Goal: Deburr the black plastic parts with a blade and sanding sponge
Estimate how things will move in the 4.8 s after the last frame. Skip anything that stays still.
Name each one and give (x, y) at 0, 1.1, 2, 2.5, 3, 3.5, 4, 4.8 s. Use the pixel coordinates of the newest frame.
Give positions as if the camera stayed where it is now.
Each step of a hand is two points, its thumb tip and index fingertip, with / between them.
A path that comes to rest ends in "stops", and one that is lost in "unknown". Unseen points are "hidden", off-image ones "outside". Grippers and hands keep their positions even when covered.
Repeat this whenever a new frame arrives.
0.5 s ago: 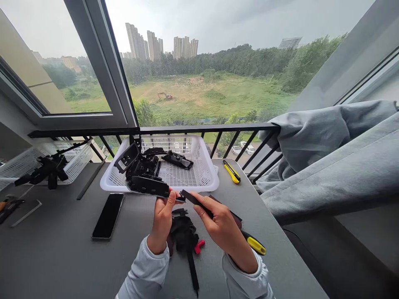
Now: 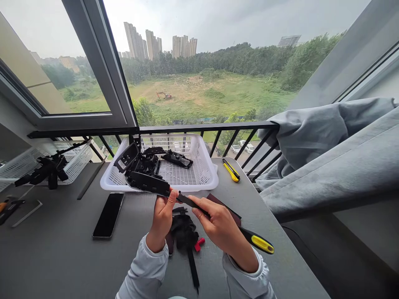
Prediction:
black plastic housing frame: (150, 184) (158, 187) (148, 193) (147, 189) (159, 183) (177, 181) (184, 178) (169, 170)
flat file with yellow-black handle: (223, 223) (204, 222) (222, 219) (216, 222) (197, 217) (203, 230) (204, 219) (199, 243)
left hand: (174, 191)/(176, 192) (180, 200)/(172, 189) (173, 192)/(173, 195) (165, 191)/(166, 191) (164, 195)/(166, 191) (169, 196)/(163, 175) (181, 198)/(179, 193) (167, 195)/(170, 188)
right hand: (194, 208)/(185, 196) (187, 208)/(178, 197) (196, 205)/(187, 193) (192, 210)/(182, 197) (190, 206)/(185, 193) (196, 208)/(188, 199) (196, 203)/(190, 193) (183, 210)/(178, 203)

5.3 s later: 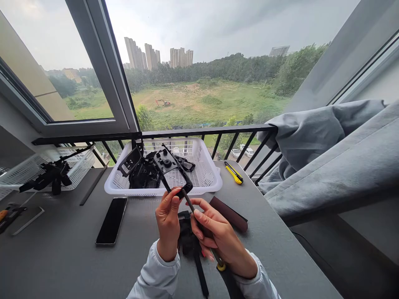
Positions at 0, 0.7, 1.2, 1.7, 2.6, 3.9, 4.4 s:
black plastic housing frame: (171, 169) (172, 169) (181, 174) (190, 177) (179, 176) (187, 175) (179, 173)
flat file with yellow-black handle: (209, 243) (212, 248) (217, 239) (213, 239) (231, 222) (221, 216) (213, 245)
left hand: (176, 197)/(176, 190) (176, 196)/(177, 190) (179, 197)/(178, 192) (180, 195)/(176, 197) (173, 193)/(177, 191) (186, 199)/(172, 195) (175, 196)/(165, 195)
right hand: (192, 209)/(186, 204) (193, 213)/(185, 209) (202, 206)/(194, 198) (199, 203)/(191, 195) (206, 207)/(199, 199) (207, 199)/(201, 193) (192, 208)/(186, 202)

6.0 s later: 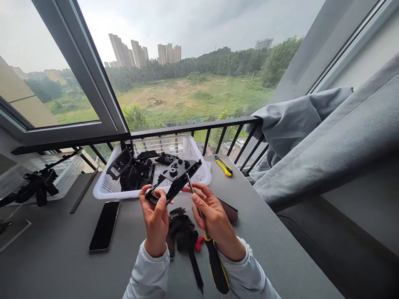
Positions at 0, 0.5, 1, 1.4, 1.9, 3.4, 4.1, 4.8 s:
black plastic housing frame: (176, 177) (182, 186) (183, 185) (177, 180) (177, 186) (178, 256) (173, 262) (175, 269)
flat file with yellow-black handle: (206, 231) (201, 223) (206, 212) (208, 222) (210, 231) outside outside outside
left hand: (163, 195)/(150, 188) (165, 192)/(156, 194) (162, 192)/(156, 193) (163, 201)/(162, 201) (161, 208)/(162, 208) (163, 290)/(161, 280) (157, 280)/(144, 261) (160, 277)/(154, 258)
right hand: (192, 192)/(188, 186) (190, 193)/(180, 185) (190, 194)/(182, 186) (185, 213)/(177, 207) (184, 219)/(175, 211) outside/(180, 279) (209, 286)/(195, 256) outside/(182, 274)

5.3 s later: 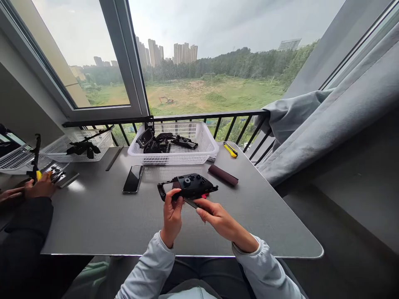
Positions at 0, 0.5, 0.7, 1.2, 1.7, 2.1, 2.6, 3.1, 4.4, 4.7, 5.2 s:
black plastic housing frame: (188, 186) (187, 187) (183, 188) (176, 187) (171, 190) (168, 191) (167, 195) (154, 197) (154, 168) (164, 149) (163, 150)
flat file with yellow-black handle: (216, 220) (214, 223) (217, 217) (205, 223) (198, 223) (196, 218) (199, 217) (203, 214) (204, 186) (201, 171) (208, 166)
left hand: (180, 197)/(179, 191) (177, 197)/(176, 192) (171, 195)/(169, 191) (166, 193)/(155, 185) (174, 191)/(152, 185) (178, 192)/(162, 182) (177, 193)/(168, 188) (171, 194)/(163, 189) (179, 167)/(171, 172) (182, 154)/(179, 159) (181, 152)/(180, 154)
right hand: (194, 208)/(188, 205) (195, 213)/(189, 208) (205, 200)/(197, 194) (201, 197)/(192, 187) (191, 200)/(185, 191) (185, 202)/(179, 192) (188, 202)/(185, 189) (190, 201)/(186, 192) (192, 173)/(186, 170) (190, 159)/(184, 159) (194, 156)/(189, 154)

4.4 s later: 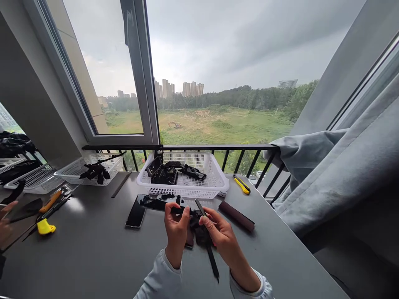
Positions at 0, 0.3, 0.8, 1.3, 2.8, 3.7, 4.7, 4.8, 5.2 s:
black plastic housing frame: (162, 203) (174, 184) (172, 184) (162, 186) (198, 184) (201, 180) (201, 183) (201, 184) (198, 181)
flat file with yellow-black handle: (215, 234) (211, 215) (219, 209) (229, 218) (216, 211) (228, 209) (233, 211) (233, 212) (235, 216)
left hand: (188, 207)/(179, 210) (191, 192)/(188, 196) (191, 188)/(189, 190) (187, 189)/(189, 190) (192, 186)/(194, 183) (192, 186)/(195, 183) (195, 186)/(193, 186) (197, 187)/(192, 186) (192, 188)/(189, 187)
right hand: (201, 216)/(195, 209) (200, 199)/(193, 197) (203, 196)/(198, 190) (203, 202)/(196, 193) (210, 190)/(202, 190) (210, 195)/(205, 191) (216, 195)/(211, 192) (216, 195)/(210, 192) (212, 199)/(206, 195)

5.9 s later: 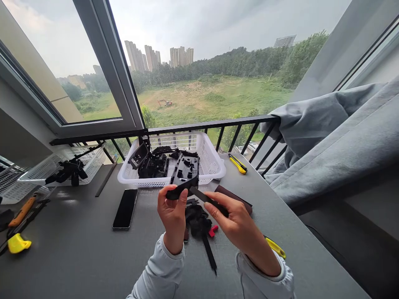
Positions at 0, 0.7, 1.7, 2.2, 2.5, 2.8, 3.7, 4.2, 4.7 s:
black plastic housing frame: (185, 176) (202, 191) (181, 180) (180, 181) (179, 181) (181, 181) (174, 179) (173, 179) (163, 190)
flat file with yellow-black handle: (236, 222) (222, 204) (228, 225) (232, 224) (231, 219) (221, 209) (234, 222) (239, 218) (241, 227)
left hand: (185, 190)/(175, 188) (186, 189)/(194, 181) (174, 185)/(171, 175) (172, 184)/(168, 176) (173, 183)/(168, 176) (180, 185)/(174, 177) (173, 184)/(170, 178) (187, 187)/(171, 179) (162, 197)/(160, 191)
right hand: (205, 203)/(198, 196) (222, 188)/(213, 186) (201, 209)/(195, 207) (200, 209)/(193, 205) (203, 204)/(197, 201) (201, 193)/(197, 191) (203, 200)/(197, 195) (208, 196)/(203, 189) (211, 207)/(204, 198)

